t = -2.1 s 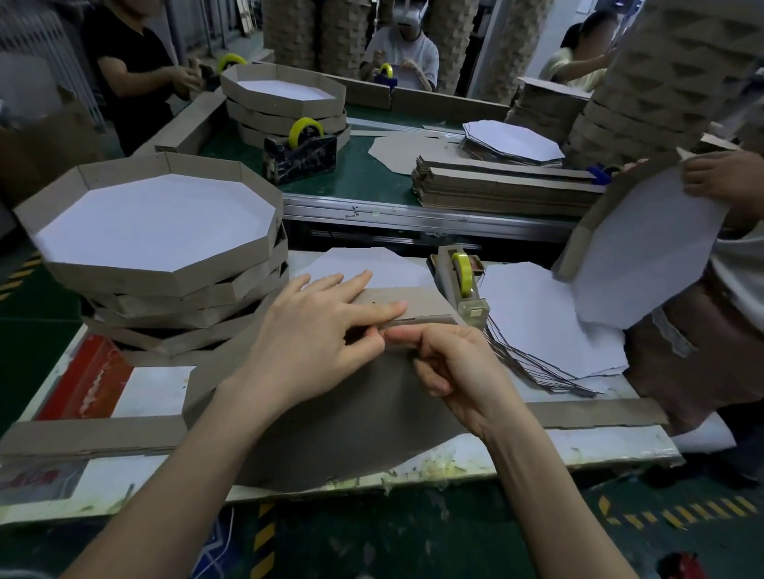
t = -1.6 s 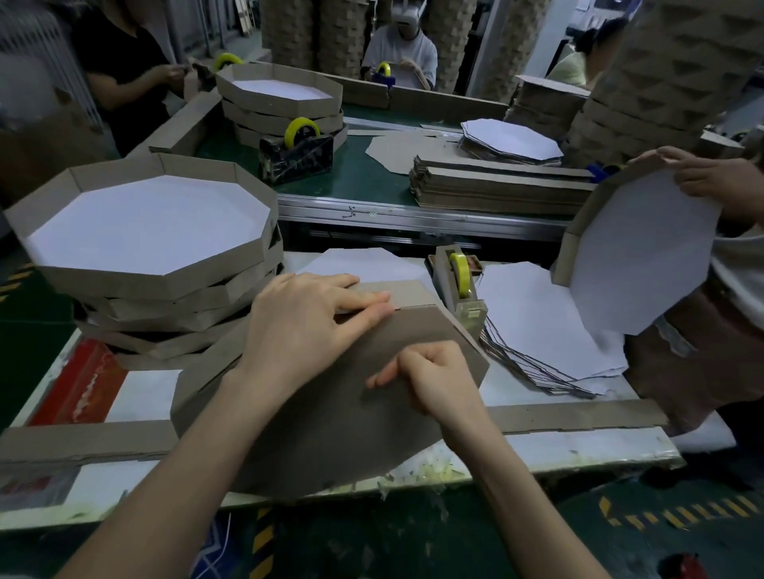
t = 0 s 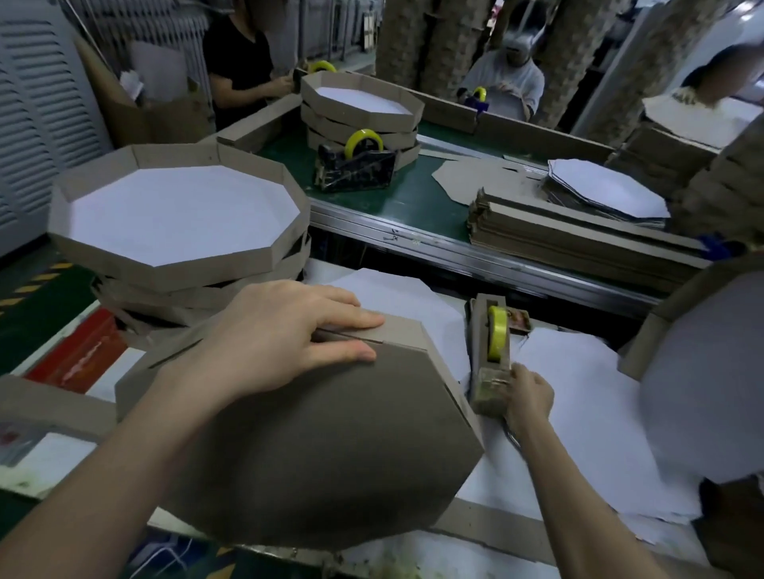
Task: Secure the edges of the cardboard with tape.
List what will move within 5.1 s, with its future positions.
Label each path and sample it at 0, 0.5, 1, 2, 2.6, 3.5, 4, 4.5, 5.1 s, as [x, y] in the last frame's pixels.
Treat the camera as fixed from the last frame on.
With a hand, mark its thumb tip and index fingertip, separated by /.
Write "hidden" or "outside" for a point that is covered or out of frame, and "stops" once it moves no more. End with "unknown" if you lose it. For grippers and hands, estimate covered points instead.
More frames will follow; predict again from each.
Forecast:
octagonal cardboard tray: [304, 430] [303, 426] [295, 428] [279, 433] [232, 480] [250, 472] [255, 470] [269, 453] [296, 426]
clear tape piece: hidden [504, 387] [503, 386] [456, 327] [369, 295] [374, 389] [381, 393] [379, 369] [385, 335]
left hand: [381, 349]/[396, 317] [374, 344]/[387, 310] [366, 342]/[378, 311] [350, 377]/[369, 306] [341, 463]/[362, 278] [341, 448]/[390, 365] [345, 439]/[393, 370] [359, 399]/[401, 343] [368, 360]/[399, 314]
right hand: [508, 368]/[506, 376] [509, 395]/[503, 406] [502, 393]/[496, 403] [458, 310]/[451, 305] [387, 325]/[382, 280] [392, 370]/[394, 387] [404, 379]/[407, 407] [499, 368]/[504, 361] [497, 363]/[500, 371]

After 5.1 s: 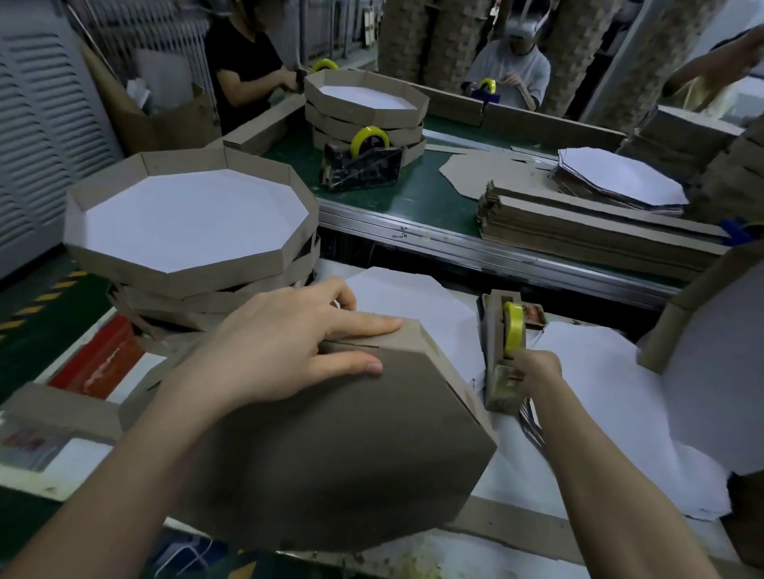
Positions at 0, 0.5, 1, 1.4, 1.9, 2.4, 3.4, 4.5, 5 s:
octagonal cardboard tray: [313, 432] [307, 432] [302, 439] [278, 459] [260, 493] [267, 488] [255, 486] [268, 471] [263, 473]
clear tape piece: [400, 337] [395, 330] [392, 338] [364, 358] hidden hidden hidden hidden hidden
clear tape piece: hidden [522, 387] [481, 380] [407, 263] [384, 373] [388, 382] [376, 378] [395, 369] [400, 370]
left hand: [384, 364]/[414, 315] [380, 359]/[407, 313] [377, 363]/[403, 315] [374, 400]/[373, 291] [355, 415]/[390, 348] [359, 416]/[404, 371] [350, 405]/[405, 354] [351, 403]/[380, 326] [351, 403]/[411, 351]
right hand: [512, 359]/[515, 367] [521, 401]/[515, 411] [480, 373]/[473, 379] [408, 284]/[412, 238] [415, 372]/[402, 327] [394, 380]/[391, 366] [415, 331]/[389, 317] [409, 366]/[409, 374] [403, 365]/[403, 376]

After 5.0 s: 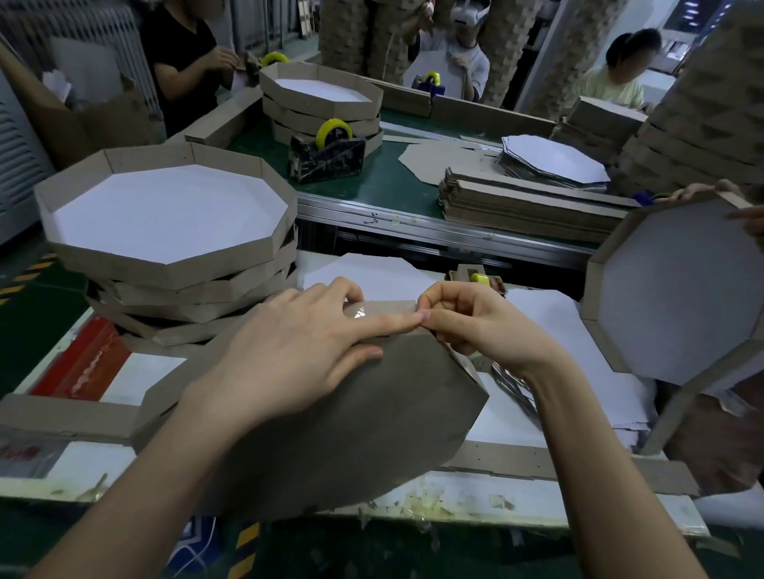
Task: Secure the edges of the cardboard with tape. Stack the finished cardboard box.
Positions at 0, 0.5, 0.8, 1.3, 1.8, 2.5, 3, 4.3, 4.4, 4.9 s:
octagonal cardboard tray: [315, 406] [316, 408] [313, 406] [309, 417] [337, 263] [142, 60] [188, 101] [158, 176] [155, 175] [153, 182]
octagonal cardboard sheet: [370, 276] [370, 276] [370, 276] [370, 276] [370, 276] [370, 276] [370, 276] [370, 276] [370, 276] [356, 294]
clear tape piece: [415, 313] [409, 315] [405, 314] [405, 322] [423, 73] hidden hidden hidden hidden hidden
left hand: [384, 339]/[425, 295] [385, 337]/[411, 294] [379, 337]/[406, 294] [369, 342]/[405, 310] [329, 94]/[366, 35] [116, 30]/[142, 76] [96, 106]/[50, 104] [191, 248]/[200, 241] [191, 270]/[207, 236] [238, 211]/[246, 209]
right hand: [413, 313]/[416, 319] [407, 312]/[423, 312] [416, 309]/[407, 320] [434, 334]/[409, 324] [418, 227]/[445, 144] [168, 92]/[239, 127] [324, 151]/[338, 122] [278, 200]/[288, 179] [277, 197]/[287, 175] [311, 342]/[340, 324]

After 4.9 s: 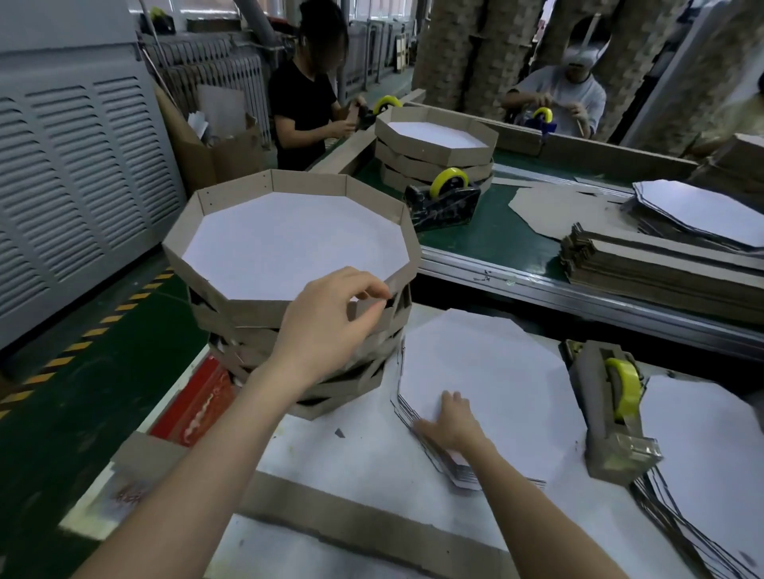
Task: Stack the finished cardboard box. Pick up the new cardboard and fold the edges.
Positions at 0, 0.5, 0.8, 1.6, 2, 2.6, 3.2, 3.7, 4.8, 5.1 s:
octagonal cardboard sheet: [489, 392] [492, 387] [548, 359] outside outside outside outside outside [414, 559] [420, 567]
long cardboard strip: [388, 537] [388, 537] [388, 537] [388, 537] [388, 537] [427, 555] [428, 554] outside outside [719, 541]
left hand: [383, 301]/[391, 299] [408, 335]/[422, 336] [400, 360]/[415, 348] [316, 570]/outside outside outside [232, 557]/[272, 566] [377, 514]/[445, 465] [517, 515]/[542, 353] [515, 522]/[557, 379]
right hand: [415, 419]/[445, 399] [473, 456]/[474, 432] [608, 381]/[601, 369] outside [398, 474]/[402, 479] [377, 519]/[380, 506] [366, 521]/[376, 480] [471, 392]/[478, 423] [709, 387]/[665, 400] [501, 282]/[496, 326]

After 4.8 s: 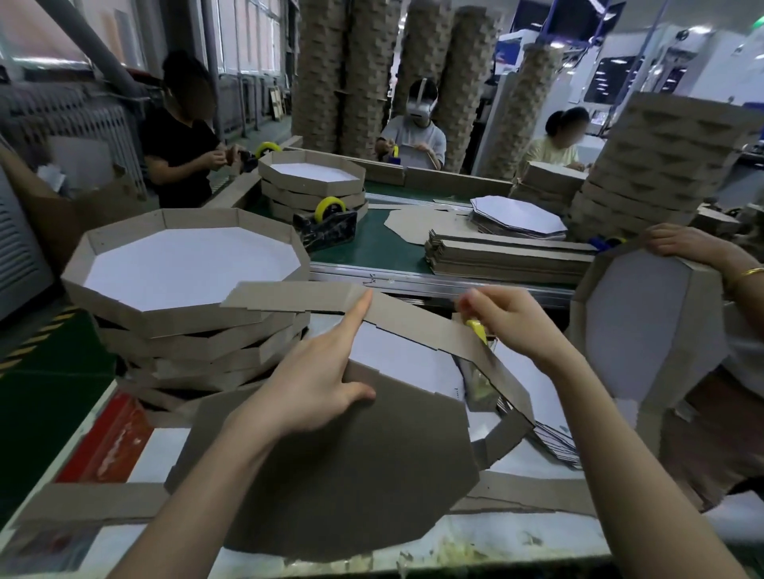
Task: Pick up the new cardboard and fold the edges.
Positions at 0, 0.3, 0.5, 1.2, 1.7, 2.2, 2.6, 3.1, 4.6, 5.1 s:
octagonal cardboard sheet: [328, 460] [331, 463] [332, 463] [265, 459] [268, 466] [269, 479] [264, 477] [307, 479] [353, 451] [390, 417]
long cardboard strip: [507, 388] [446, 345] [398, 361] [276, 379] [283, 423] [300, 445] [285, 440] [341, 440] [458, 394] [505, 322]
left hand: [379, 388]/[370, 281] [378, 390]/[377, 291] [377, 398]/[381, 310] [255, 413]/[240, 361] [253, 426]/[186, 303] [253, 440]/[196, 310] [259, 438]/[202, 313] [303, 439]/[257, 327] [388, 401]/[397, 382] [418, 364]/[426, 353]
right hand: [468, 292]/[456, 308] [340, 245]/[349, 278] [290, 287]/[317, 308] [290, 325]/[287, 337] [296, 354]/[298, 365] [312, 365]/[309, 374] [302, 366]/[298, 375] [342, 373]/[333, 381] [457, 330]/[457, 331] unknown

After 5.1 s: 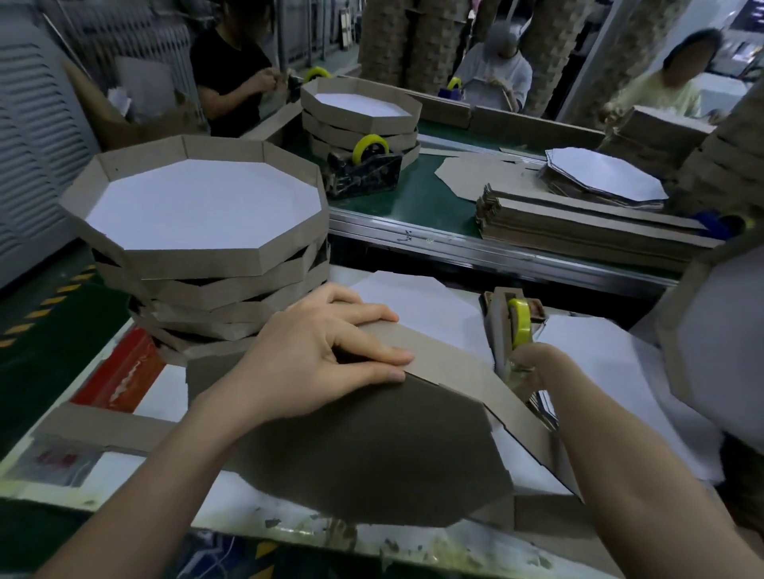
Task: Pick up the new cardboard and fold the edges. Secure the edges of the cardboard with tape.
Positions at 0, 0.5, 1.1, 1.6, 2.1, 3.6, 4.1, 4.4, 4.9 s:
octagonal cardboard sheet: [358, 436] [367, 426] [361, 421] [365, 424] [376, 414] [225, 506] [243, 494] stops
long cardboard strip: [519, 418] [521, 408] [522, 406] [534, 418] [528, 409] [427, 475] [433, 467] [433, 454] [477, 499]
clear tape piece: hidden hidden hidden [532, 380] [522, 395] [285, 370] [286, 365] [287, 367] [344, 289]
left hand: [409, 372]/[426, 354] [418, 366]/[434, 342] [424, 358]/[439, 337] [441, 365]/[457, 346] [444, 359]/[460, 339] [265, 402]/[305, 378] [279, 386]/[312, 379] [277, 378]/[309, 361] [279, 400]/[308, 363]

